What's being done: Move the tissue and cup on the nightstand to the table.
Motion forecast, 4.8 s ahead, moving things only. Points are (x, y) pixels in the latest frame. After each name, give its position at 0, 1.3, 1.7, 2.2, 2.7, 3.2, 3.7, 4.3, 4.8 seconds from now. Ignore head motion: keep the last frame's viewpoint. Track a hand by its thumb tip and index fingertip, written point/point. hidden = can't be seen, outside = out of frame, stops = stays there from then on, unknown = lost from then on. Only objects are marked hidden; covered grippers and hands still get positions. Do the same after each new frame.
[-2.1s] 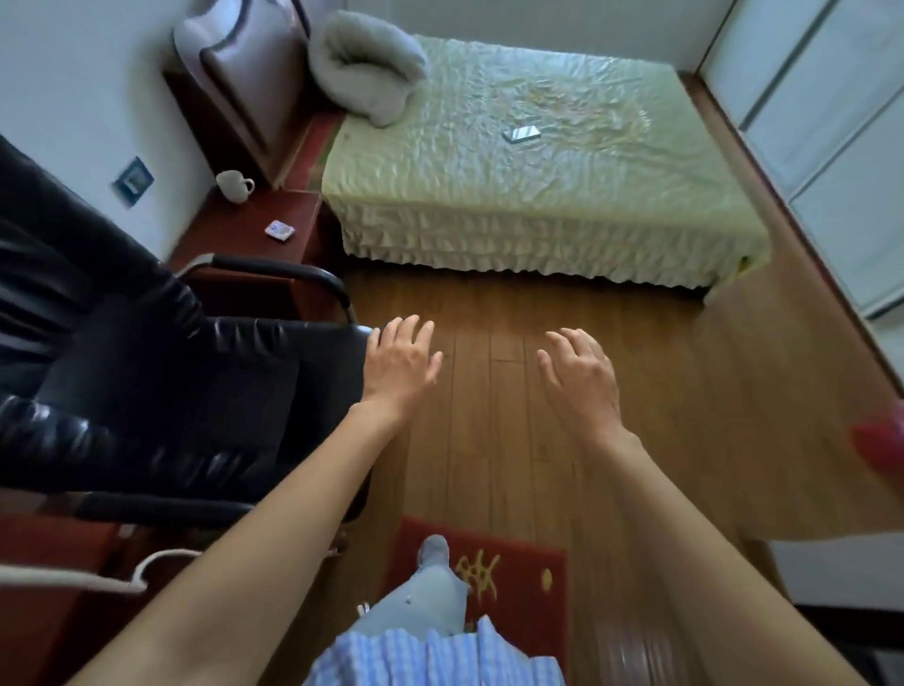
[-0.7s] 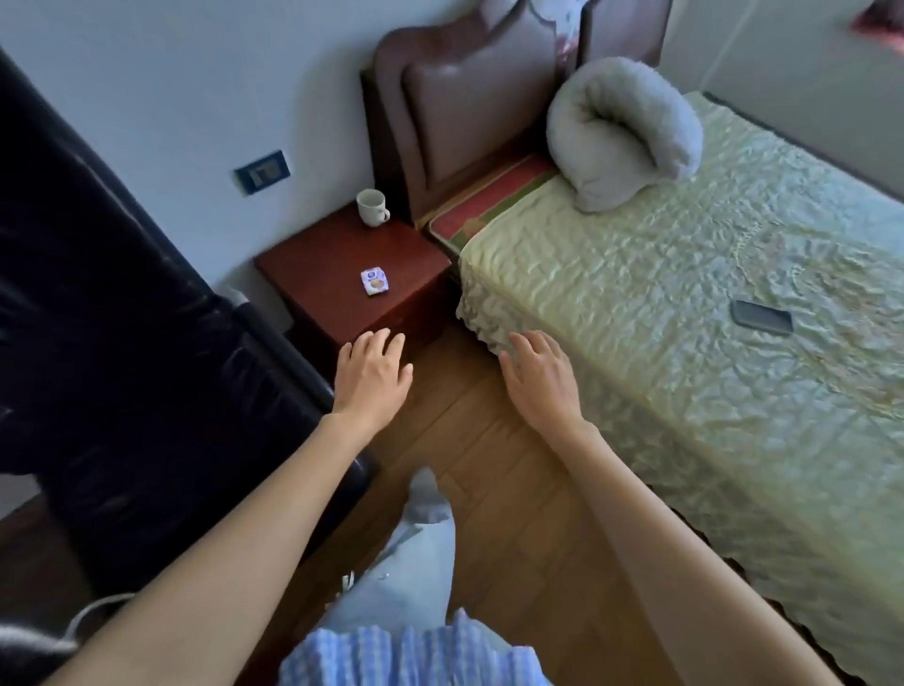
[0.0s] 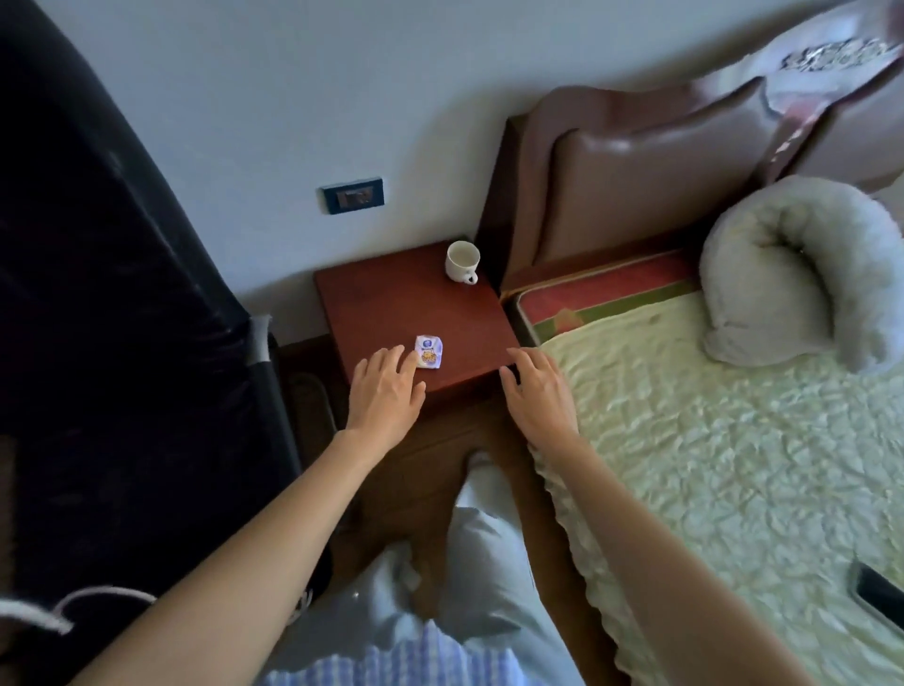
white ceramic mug: (462, 262) (462, 262) (463, 260) (466, 261) (467, 276) (451, 249) (389, 377) outside outside
small purple tissue pack: (428, 352) (431, 351) (429, 338) (427, 328) (413, 308) (369, 300) (374, 479) outside outside
left hand: (420, 382)/(410, 351) (425, 354)/(424, 339) (424, 340)/(426, 326) (425, 332)/(428, 321) (411, 311)/(410, 299) (365, 303)/(358, 287) (368, 487)/(351, 472) outside outside
right hand: (506, 367)/(513, 350) (473, 282)/(481, 270) (471, 274)/(475, 276) (475, 270)/(476, 275) (490, 279)/(490, 277) (470, 244)/(480, 246) (424, 360)/(429, 356) outside outside

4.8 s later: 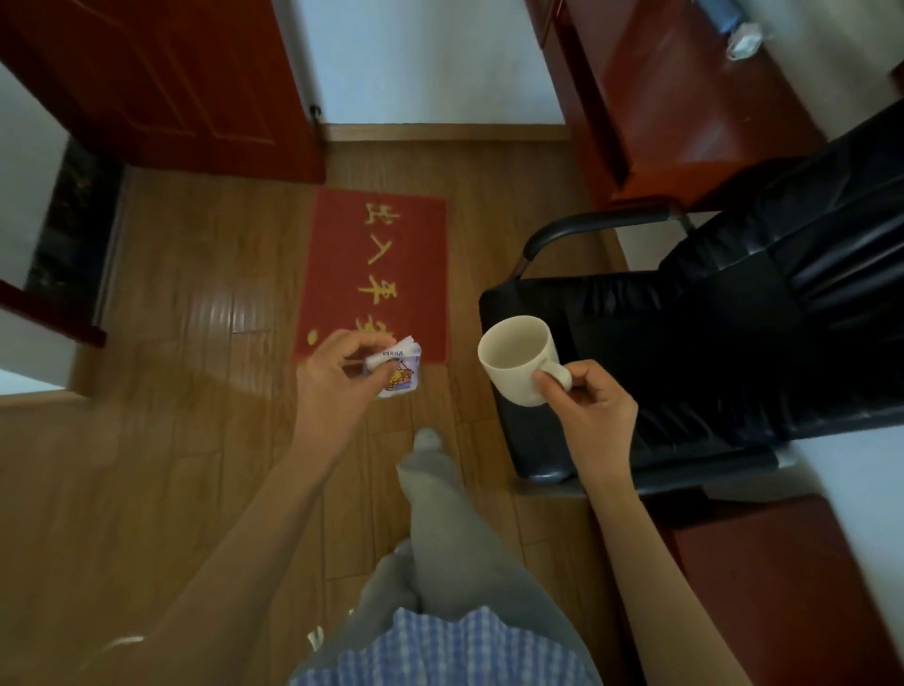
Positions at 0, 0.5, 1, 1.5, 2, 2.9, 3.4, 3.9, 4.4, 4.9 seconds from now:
white ceramic mug: (518, 359) (513, 145) (552, 35) outside outside outside (780, 31) (784, 46) stops
small purple tissue pack: (394, 368) (392, 131) (473, 1) outside outside outside outside outside outside (727, 14)
left hand: (388, 364)/(395, 342) (390, 130)/(393, 108) (472, 1)/outside outside outside outside outside outside outside (732, 15)/(744, 10)
right hand: (541, 378)/(550, 381) (529, 155)/(535, 154) (561, 36)/(565, 41) outside outside outside (780, 27)/(765, 33) (767, 45)/(758, 49) (754, 49)/(753, 56) (711, 86)/(741, 101)

